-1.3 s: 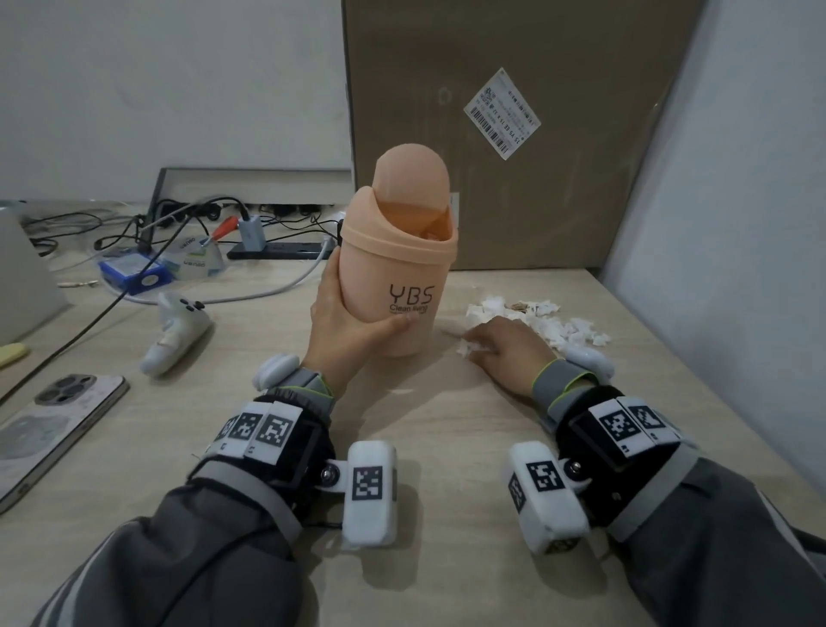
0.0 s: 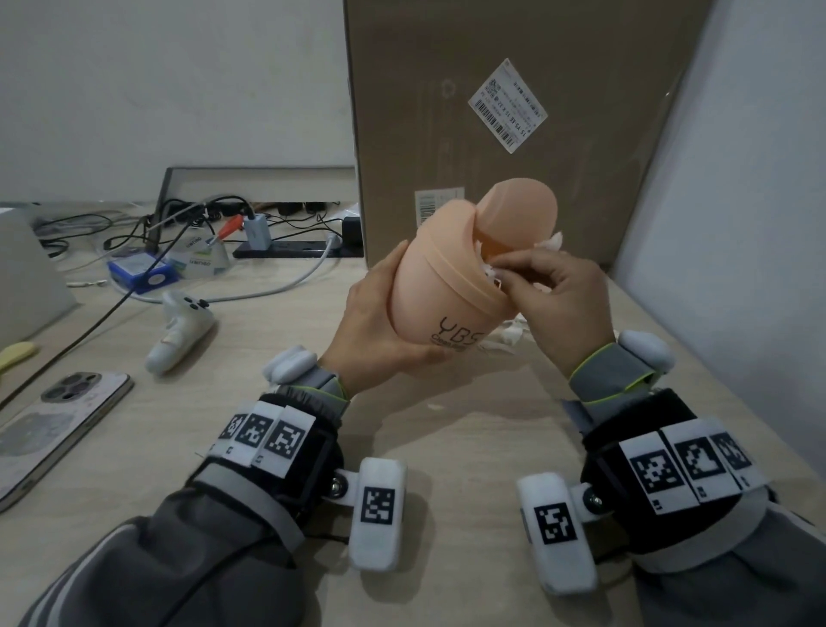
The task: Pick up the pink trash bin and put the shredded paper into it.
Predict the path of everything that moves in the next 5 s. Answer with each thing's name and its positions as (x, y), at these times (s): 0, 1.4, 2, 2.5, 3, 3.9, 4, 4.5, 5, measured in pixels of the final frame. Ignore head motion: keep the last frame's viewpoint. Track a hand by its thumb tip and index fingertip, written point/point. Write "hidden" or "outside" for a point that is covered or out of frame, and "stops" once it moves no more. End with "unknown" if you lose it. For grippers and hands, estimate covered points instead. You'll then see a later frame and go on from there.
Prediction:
pink trash bin with swing lid: (458, 278) (461, 278) (455, 275) (461, 275) (444, 265) (340, 248) (348, 248) (363, 249) (370, 251)
pile of white shredded paper: (511, 332) (511, 332) (511, 332) (511, 332) (511, 332) (479, 304) (477, 303) (520, 322) (526, 331)
bunch of white paper shreds: (496, 274) hidden (513, 274) hidden hidden hidden hidden hidden hidden
left hand: (449, 350)/(404, 244) (454, 353)/(406, 248) (453, 349)/(400, 247) (456, 352)/(410, 248) (444, 335)/(388, 244) (362, 297)/(289, 242) (367, 298)/(296, 241) (384, 299)/(315, 241) (390, 297)/(323, 246)
right hand: (496, 269)/(491, 256) (526, 247)/(536, 244) (531, 252)/(524, 263) (537, 252)/(485, 268) (588, 238)/(527, 252) (424, 340)/(432, 326) (453, 347)/(456, 340) (477, 289)/(482, 273) (468, 307)/(470, 316)

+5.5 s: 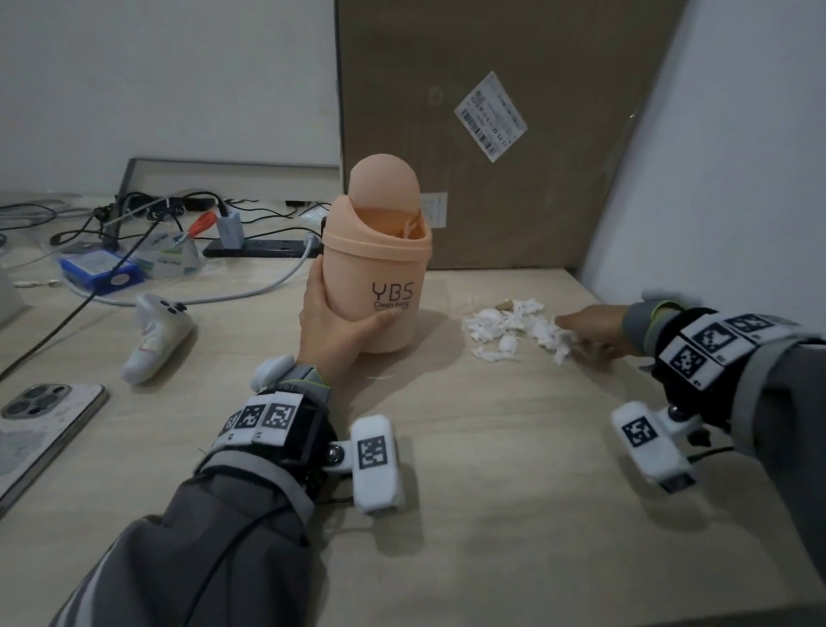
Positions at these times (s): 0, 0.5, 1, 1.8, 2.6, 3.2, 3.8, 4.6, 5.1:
pink trash bin with swing lid: (377, 261) (387, 265) (397, 270) (412, 277) (422, 279) (421, 279) (409, 275) (381, 260) (387, 262)
pile of white shredded paper: (516, 331) (500, 333) (476, 333) stops
bunch of white paper shreds: hidden (528, 324) (507, 325) (516, 219) hidden hidden hidden hidden hidden
bunch of white paper shreds: hidden hidden hidden (516, 305) (516, 305) (516, 305) (516, 305) (477, 308) (468, 302)
left hand: (398, 311)/(329, 253) (406, 316)/(336, 251) (413, 321)/(347, 257) (426, 330)/(362, 257) (430, 335)/(372, 257) (433, 335)/(369, 257) (425, 329)/(361, 257) (406, 310)/(334, 253) (409, 313)/(339, 254)
right hand: (557, 319)/(570, 334) (511, 328)/(526, 312) (515, 334)/(517, 331) (532, 212)/(519, 201) (427, 241)/(436, 258) (450, 185)/(433, 252) (522, 255)/(514, 277) (472, 301)/(499, 314) (473, 306)/(479, 305)

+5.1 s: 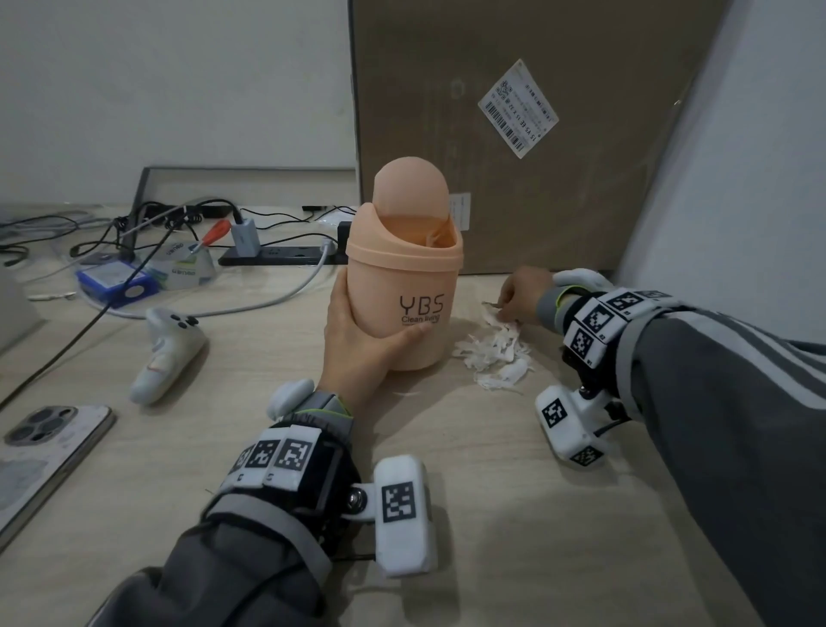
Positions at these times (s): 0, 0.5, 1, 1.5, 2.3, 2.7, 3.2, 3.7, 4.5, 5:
pink trash bin with swing lid: (404, 271) (415, 279) (433, 288) (444, 290) (442, 288) (442, 290) (440, 288) (431, 280) (388, 263) (390, 263)
bunch of white paper shreds: (493, 313) (543, 241) (448, 245) (476, 283) (465, 283) hidden hidden hidden hidden hidden
left hand: (429, 328)/(353, 262) (442, 332)/(365, 264) (452, 348)/(387, 272) (454, 355)/(393, 267) (454, 353)/(393, 268) (453, 353)/(395, 269) (454, 353)/(393, 268) (452, 342)/(384, 266) (420, 319)/(343, 261) (425, 319)/(342, 261)
right hand: (498, 315)/(504, 314) (551, 238)/(541, 223) (459, 238)/(444, 228) (466, 267)/(459, 294) (479, 200)/(466, 254) (460, 279)/(456, 272) (435, 219)/(438, 274) (572, 178)/(515, 220) (505, 302)/(503, 339) (473, 292)/(485, 315)

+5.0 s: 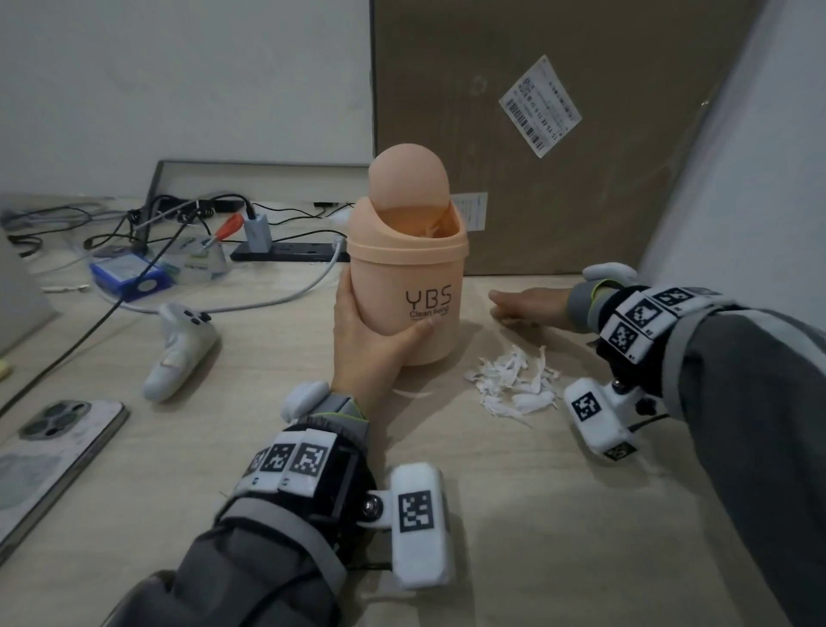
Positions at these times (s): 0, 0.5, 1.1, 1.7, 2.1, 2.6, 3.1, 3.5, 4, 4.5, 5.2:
pink trash bin with swing lid: (407, 264) (410, 269) (427, 275) (439, 284) (444, 290) (448, 288) (445, 287) (436, 278) (429, 279) (446, 282) (511, 298)
pile of white shredded paper: (515, 383) (515, 383) (515, 383) (515, 383) (515, 383) (515, 383) (515, 383) (515, 383) (548, 412) (610, 330) (601, 310)
bunch of white paper shreds: hidden hidden (529, 378) (540, 266) (465, 256) hidden hidden hidden hidden hidden hidden
left hand: (442, 322)/(357, 261) (443, 331)/(362, 264) (450, 337)/(372, 262) (460, 347)/(389, 263) (464, 349)/(393, 263) (462, 353)/(395, 262) (464, 354)/(393, 259) (458, 348)/(375, 253) (456, 348)/(370, 254) (465, 352)/(385, 252) (513, 379)/(455, 255)
right hand: (489, 294)/(499, 318) (534, 360)/(538, 340) (535, 384)/(532, 370) (561, 256)/(549, 251) (465, 249)/(473, 246) (468, 254)/(500, 280) (502, 205)/(458, 274) (550, 293)/(539, 302) (497, 408)/(488, 373) (544, 291)/(547, 285) (552, 282)/(541, 335)

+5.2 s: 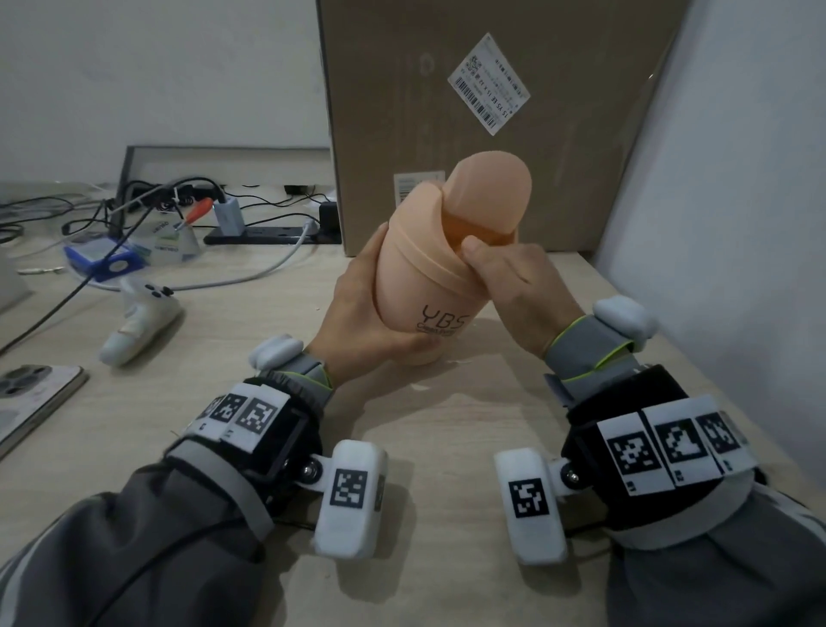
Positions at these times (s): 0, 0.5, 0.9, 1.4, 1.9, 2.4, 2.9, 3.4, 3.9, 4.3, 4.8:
pink trash bin with swing lid: (441, 261) (423, 250) (382, 237) (382, 240) (387, 245) (440, 263) (438, 264) (463, 246) (523, 243) (545, 211) (525, 206)
pile of white shredded paper: (468, 244) (459, 231) (411, 216) (410, 220) (419, 225) hidden hidden hidden hidden hidden hidden
left hand: (440, 336)/(393, 223) (431, 321)/(369, 221) (406, 299)/(327, 221) (405, 302)/(328, 226) (409, 305)/(327, 224) (436, 336)/(388, 225) (437, 336)/(384, 227) (462, 321)/(412, 206) (513, 316)/(458, 188) (550, 297)/(473, 170) (542, 273)/(469, 187)
right hand: (464, 238)/(463, 293) (549, 201)/(489, 214) (463, 313)/(467, 310) (450, 333)/(445, 320) (455, 350)/(447, 348) (466, 243)/(459, 226) (479, 241)/(448, 273) (540, 165)/(490, 238) (489, 158)/(501, 194) (602, 104)/(609, 238) (652, 214)/(646, 227)

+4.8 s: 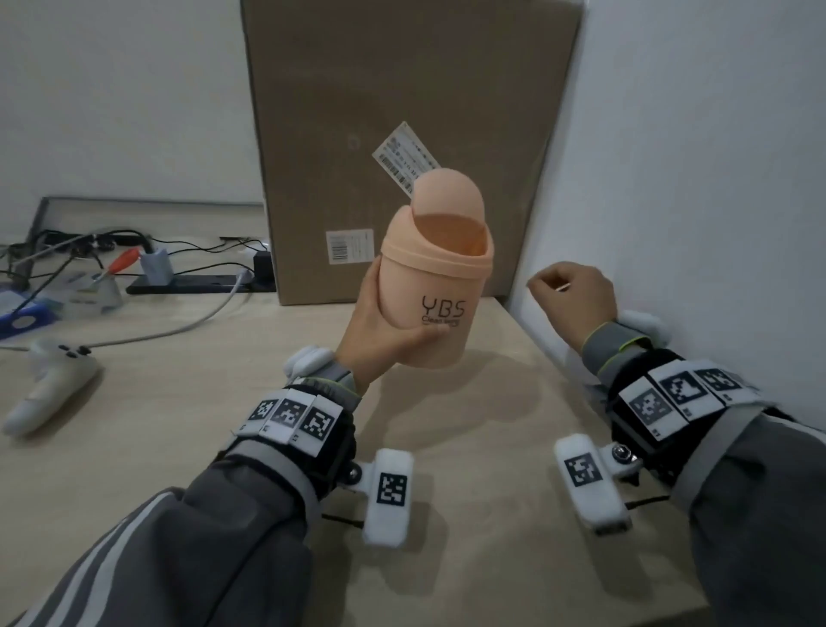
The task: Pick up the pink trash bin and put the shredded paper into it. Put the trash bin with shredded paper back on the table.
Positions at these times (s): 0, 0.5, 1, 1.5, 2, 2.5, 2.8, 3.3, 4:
pink trash bin with swing lid: (435, 274) (443, 276) (441, 289) (461, 296) (469, 288) (472, 287) (472, 270) (472, 280) (489, 255)
left hand: (448, 330)/(392, 255) (458, 324)/(406, 266) (454, 334)/(405, 278) (470, 336)/(425, 273) (477, 340)/(428, 262) (479, 348)/(429, 248) (485, 345)/(423, 234) (483, 360)/(414, 237) (492, 300)/(437, 236)
right hand: (532, 280)/(529, 289) (511, 349)/(525, 346) (515, 338)/(524, 348) (477, 245)/(482, 229) (470, 224)/(464, 250) (484, 206)/(476, 255) (500, 179)/(500, 242) (559, 163)/(523, 165) (520, 171)/(507, 169)

